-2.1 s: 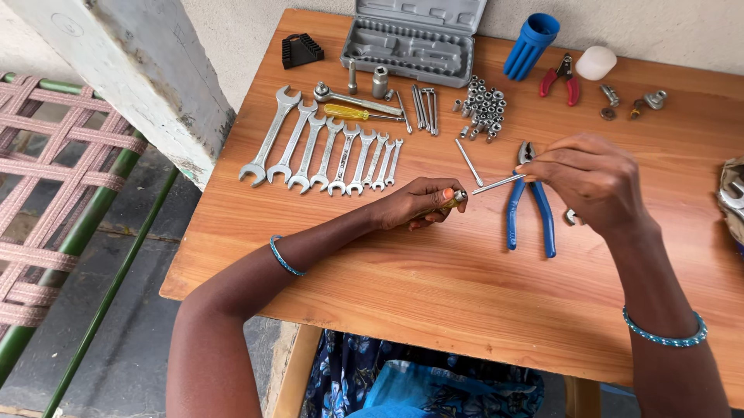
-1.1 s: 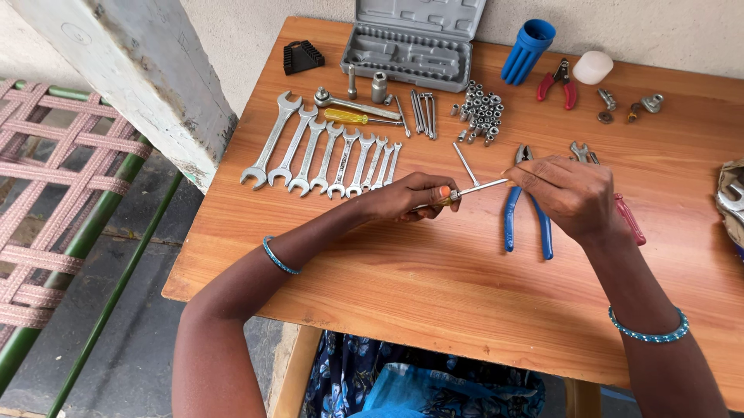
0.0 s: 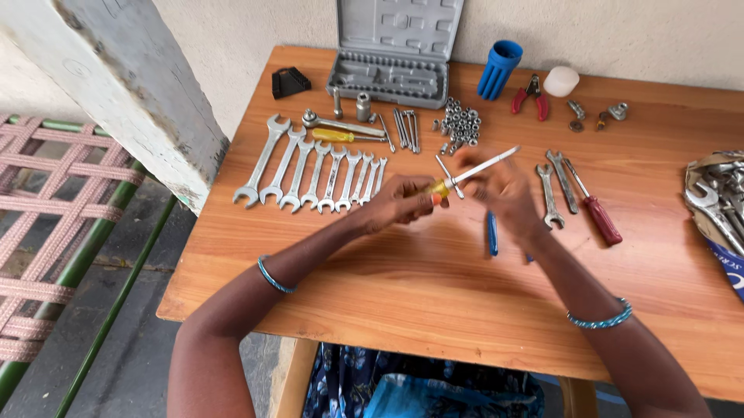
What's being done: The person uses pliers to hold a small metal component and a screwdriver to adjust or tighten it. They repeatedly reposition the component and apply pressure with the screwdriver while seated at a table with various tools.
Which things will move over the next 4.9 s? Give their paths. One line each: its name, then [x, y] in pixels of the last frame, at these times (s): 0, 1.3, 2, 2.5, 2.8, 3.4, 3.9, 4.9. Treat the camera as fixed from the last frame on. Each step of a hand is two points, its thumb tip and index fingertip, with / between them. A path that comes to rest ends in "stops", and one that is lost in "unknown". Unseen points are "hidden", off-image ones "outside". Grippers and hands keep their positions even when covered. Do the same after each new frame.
yellow-handled screwdriver: [449, 183] [450, 186] [451, 181] [452, 180] [450, 180] [454, 185] [518, 147] [631, 139]
blue-handled pliers: [493, 228] [493, 228] [493, 228] [493, 228] [493, 228] [493, 228] [493, 228] [503, 202]
left hand: [440, 197]/[443, 208] [447, 206]/[446, 194] [442, 202]/[445, 204] [442, 202]/[446, 204] [442, 200]/[448, 203] [443, 202]/[450, 211] [491, 157]/[507, 155] [521, 226]/[484, 190]
right hand: [472, 186]/[468, 156] [453, 188]/[455, 178] [455, 189]/[463, 148] [457, 187]/[460, 143] [457, 189]/[463, 137] [455, 193]/[452, 158] [539, 145]/[514, 141] [655, 121]/[622, 131]

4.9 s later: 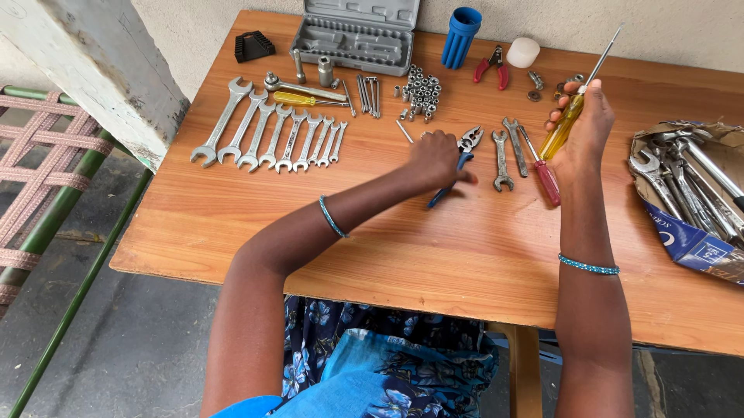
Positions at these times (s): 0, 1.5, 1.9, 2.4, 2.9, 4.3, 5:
yellow-handled screwdriver: [578, 100] [482, 115] [411, 129] [403, 131] [406, 130] [413, 125] [414, 121]
blue-handled pliers: [459, 161] [378, 96] [366, 100] [363, 105] [368, 107] [379, 106] [384, 114]
left hand: [476, 185]/[444, 151] [404, 117]/[394, 123] [397, 119]/[391, 117] [395, 114]/[390, 116] [396, 117]/[389, 122] [395, 125]/[391, 122] [392, 130]/[391, 128]
right hand: [599, 81]/[570, 92] [488, 110]/[475, 127] [425, 148]/[433, 142] [420, 159]/[429, 147] [424, 160]/[433, 144] [423, 151]/[428, 142] [430, 151]/[437, 141]

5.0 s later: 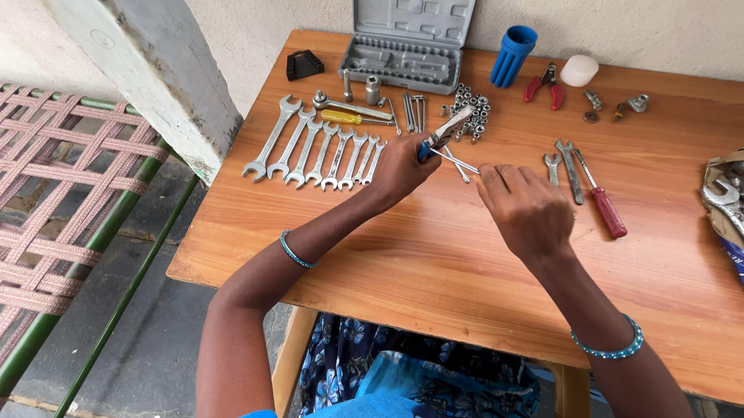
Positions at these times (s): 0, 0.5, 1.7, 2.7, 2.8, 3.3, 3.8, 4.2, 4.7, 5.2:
yellow-handled screwdriver: [479, 173] [463, 176] [523, 163] [523, 181] stops
blue-handled pliers: [431, 143] [437, 144] [437, 181] stops
small silver-blue metal component: hidden hidden hidden [428, 115] [429, 116] [431, 128] [433, 141] [448, 154] [449, 152] [447, 162]
left hand: [436, 153]/[435, 151] [451, 156]/[450, 152] [449, 199]/[432, 177] [421, 136]/[413, 134] [410, 122]/[404, 120] [407, 120]/[401, 119] [437, 135]/[438, 137] [444, 151]/[452, 146] [453, 161]/[448, 157] [446, 163]/[445, 160]
right hand: [479, 179]/[487, 169] [469, 179]/[460, 190] [520, 165]/[523, 155] [435, 107]/[437, 104] [443, 110]/[441, 106] [431, 112]/[432, 109] [440, 143]/[448, 132] [456, 154]/[465, 143] [456, 154]/[465, 146] [450, 164]/[457, 163]

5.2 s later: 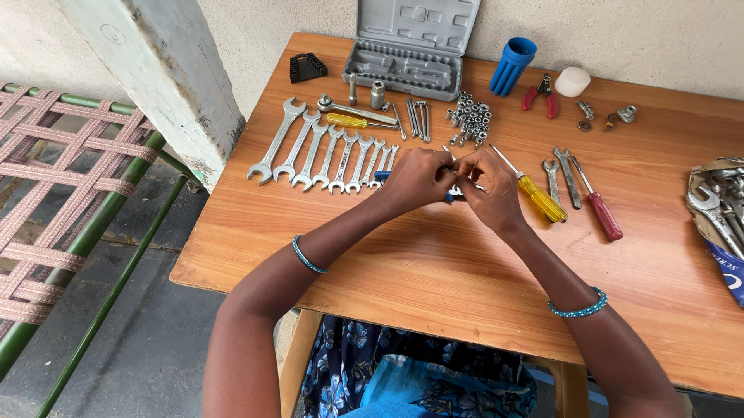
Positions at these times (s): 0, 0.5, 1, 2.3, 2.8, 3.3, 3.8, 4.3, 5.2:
small silver-blue metal component: [453, 171] [456, 166] [458, 164] [466, 154] [465, 160] [465, 159] [462, 172] [448, 200] [438, 234]
left hand: [453, 172]/[450, 169] [453, 163]/[444, 159] [454, 158]/[459, 159] [458, 154]/[464, 138] [459, 157]/[461, 158] [461, 167]/[458, 164] [457, 171]/[458, 170] [442, 188]/[443, 190] [456, 171]/[454, 167]
right hand: [457, 173]/[464, 172] [461, 168]/[472, 166] [467, 166]/[479, 165] [476, 159]/[469, 158] [473, 159]/[464, 164] [469, 159]/[464, 156] [462, 165]/[469, 161] [469, 165]/[470, 161] [465, 168]/[464, 165]

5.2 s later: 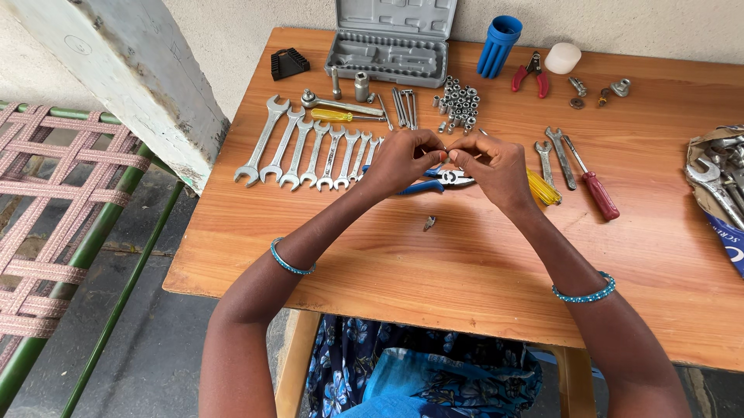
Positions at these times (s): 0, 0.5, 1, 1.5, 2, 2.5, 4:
blue-handled pliers: [429, 181] [429, 181] [429, 181] [429, 181] [429, 181] [435, 182] [428, 157]
tiny metal fastener: [446, 156] [445, 152] [448, 148] [450, 151] [447, 149] [467, 138] hidden
left hand: [443, 158]/[441, 153] [442, 151]/[442, 156] [442, 147]/[442, 150] [444, 149]/[443, 157] [440, 148]/[440, 150] [449, 178]/[444, 152] [450, 174]/[450, 152]
right hand: [452, 154]/[451, 150] [451, 154]/[453, 151] [450, 151]/[455, 148] [455, 153]/[461, 149] [451, 154]/[451, 137] [469, 137]/[473, 136] [462, 159]/[462, 159]

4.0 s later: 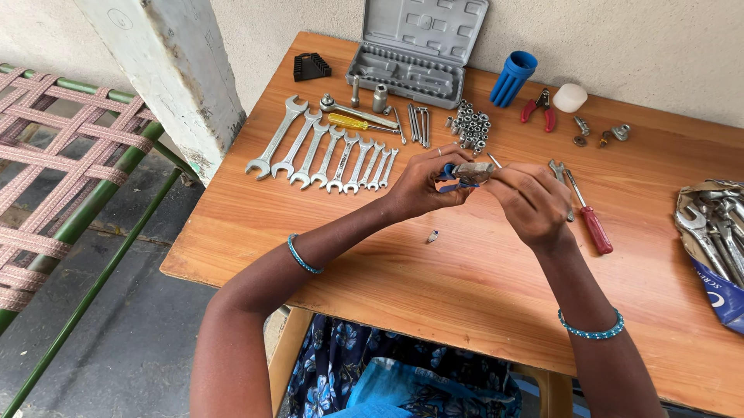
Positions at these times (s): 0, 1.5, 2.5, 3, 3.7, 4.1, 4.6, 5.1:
tiny metal fastener: hidden hidden [485, 176] [482, 176] [480, 177] [476, 174] [467, 175] [467, 173]
left hand: [470, 193]/[473, 172] [472, 192]/[475, 171] [471, 189]/[469, 175] [471, 188]/[469, 180] [476, 182]/[472, 174] [474, 182]/[467, 176] [469, 185]/[457, 183] [469, 196]/[468, 175]
right hand: [487, 180]/[488, 179] [487, 186]/[485, 182] [492, 171]/[498, 172] [489, 170]/[497, 172] [485, 172]/[492, 178] [482, 171]/[484, 176] [472, 174]/[480, 178] [480, 167]/[465, 182]

